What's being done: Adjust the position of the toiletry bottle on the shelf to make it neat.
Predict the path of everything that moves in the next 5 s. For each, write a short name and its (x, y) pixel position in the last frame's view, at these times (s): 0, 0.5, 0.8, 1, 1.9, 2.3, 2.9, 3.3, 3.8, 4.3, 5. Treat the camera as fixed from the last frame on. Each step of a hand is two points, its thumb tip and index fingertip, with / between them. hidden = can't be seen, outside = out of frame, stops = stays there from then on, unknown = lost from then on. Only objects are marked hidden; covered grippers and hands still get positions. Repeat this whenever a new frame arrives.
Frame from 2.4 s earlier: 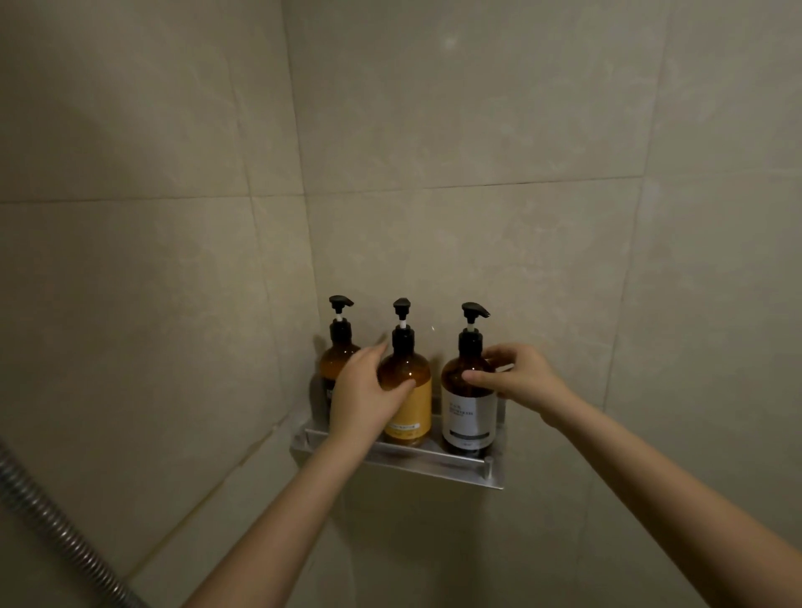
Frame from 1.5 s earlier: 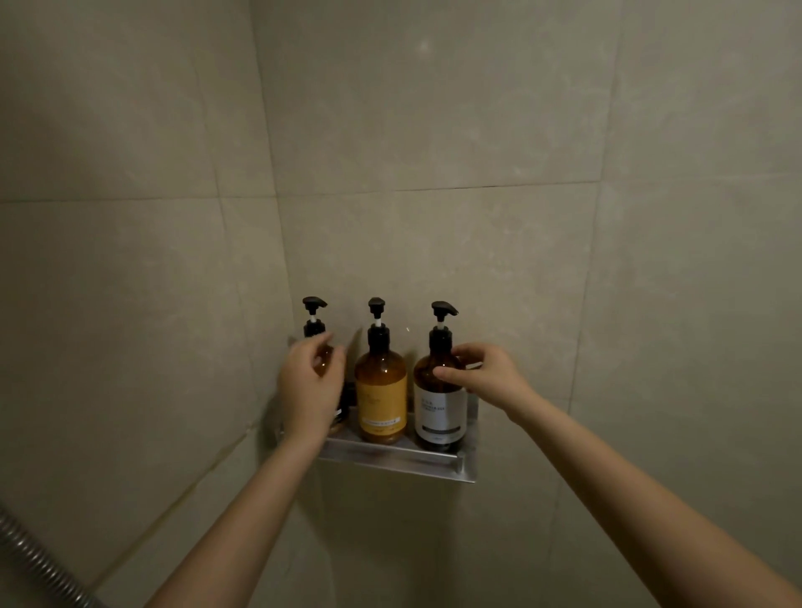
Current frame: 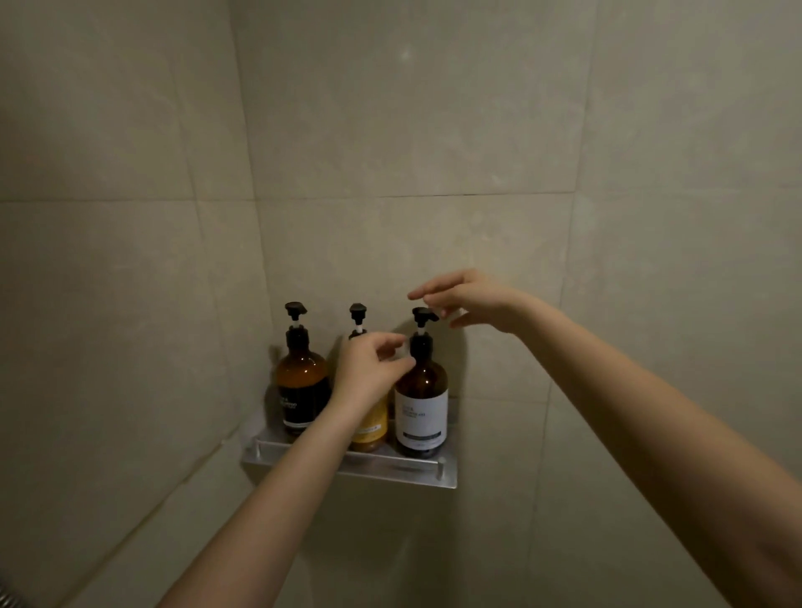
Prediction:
left hand: (411, 357)/(403, 328) (416, 379)/(405, 353) (418, 377)/(406, 353) (416, 377)/(406, 352) (360, 351)/(353, 331) (361, 377)/(339, 351) (360, 379)/(342, 354) (360, 380)/(343, 353) (360, 380)/(342, 354) (356, 382)/(341, 355) (264, 369)/(267, 349)
right hand: (426, 300)/(410, 298) (414, 313)/(416, 315) (412, 311)/(418, 313) (410, 306)/(424, 310) (393, 280)/(407, 284) (336, 299)/(363, 302) (357, 307)/(341, 307) (351, 301)/(354, 303) (348, 303)/(363, 304) (352, 305)/(362, 303) (285, 304)/(274, 303)

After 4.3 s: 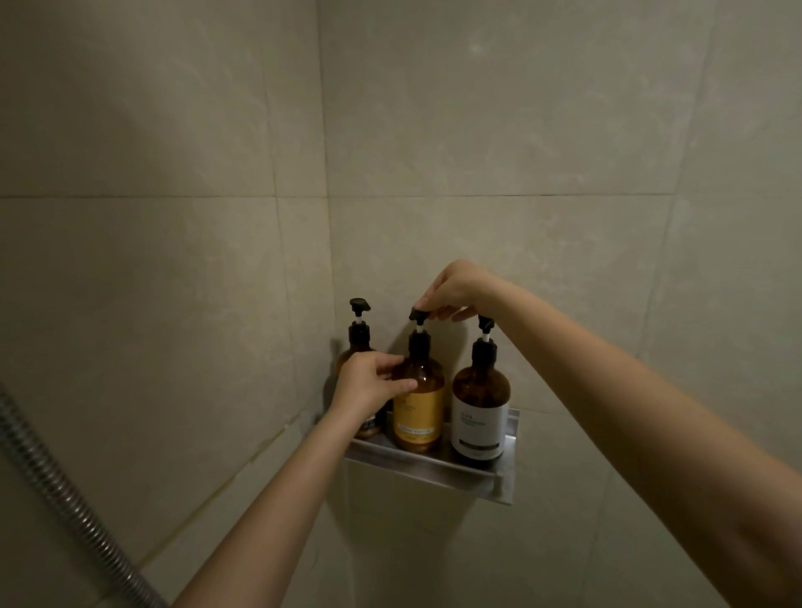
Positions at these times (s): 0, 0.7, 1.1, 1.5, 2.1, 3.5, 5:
left hand: (414, 382)/(400, 354) (326, 360)/(330, 341) (351, 364)/(344, 345) (350, 362)/(341, 343) (349, 363)/(342, 345) (364, 364)/(353, 346) (364, 372)/(349, 351)
right hand: (415, 305)/(425, 303) (350, 299)/(340, 298) (345, 299)/(358, 296) (340, 295)/(364, 297) (446, 229)/(436, 258) (474, 422)/(486, 371) (481, 410)/(488, 368)

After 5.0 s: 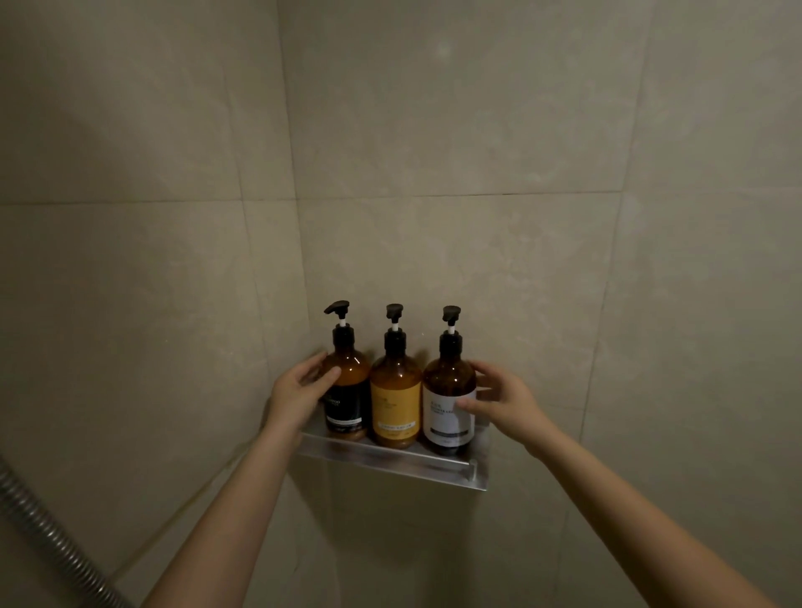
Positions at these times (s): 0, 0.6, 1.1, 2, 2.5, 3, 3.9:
left hand: (339, 372)/(323, 352) (327, 362)/(311, 345) (404, 391)/(390, 360) (463, 397)/(444, 360) (444, 385)/(436, 357) (304, 356)/(320, 351) (399, 392)/(375, 364)
right hand: (455, 402)/(460, 361) (475, 351)/(475, 316) (381, 306)/(377, 302) (443, 308)/(441, 305) (452, 304)/(440, 301) (471, 402)/(469, 375) (414, 267)/(418, 268)

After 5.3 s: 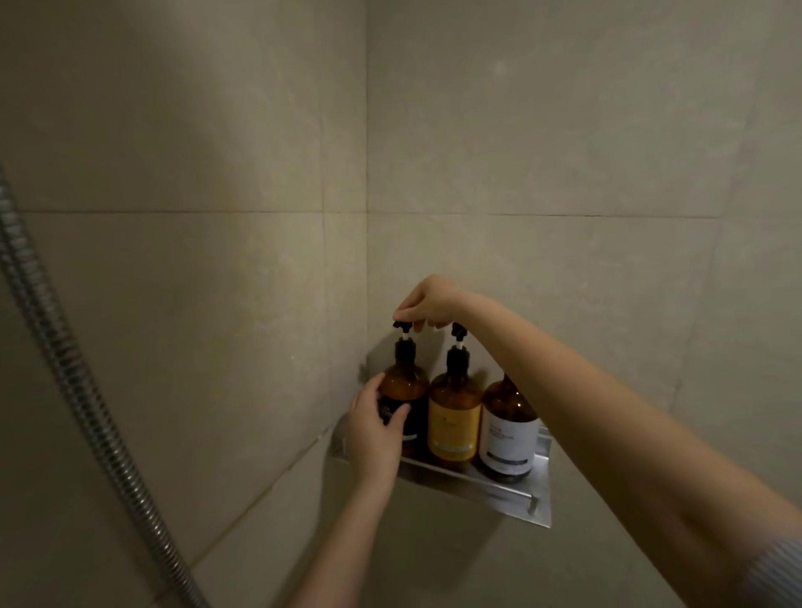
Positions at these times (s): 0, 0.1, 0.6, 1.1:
left hand: (407, 404)/(386, 373) (406, 403)/(385, 373) (381, 386)/(377, 369) (391, 394)/(380, 369)
right hand: (393, 313)/(397, 314) (390, 310)/(399, 313) (569, 408)/(562, 395) (509, 451)/(522, 415)

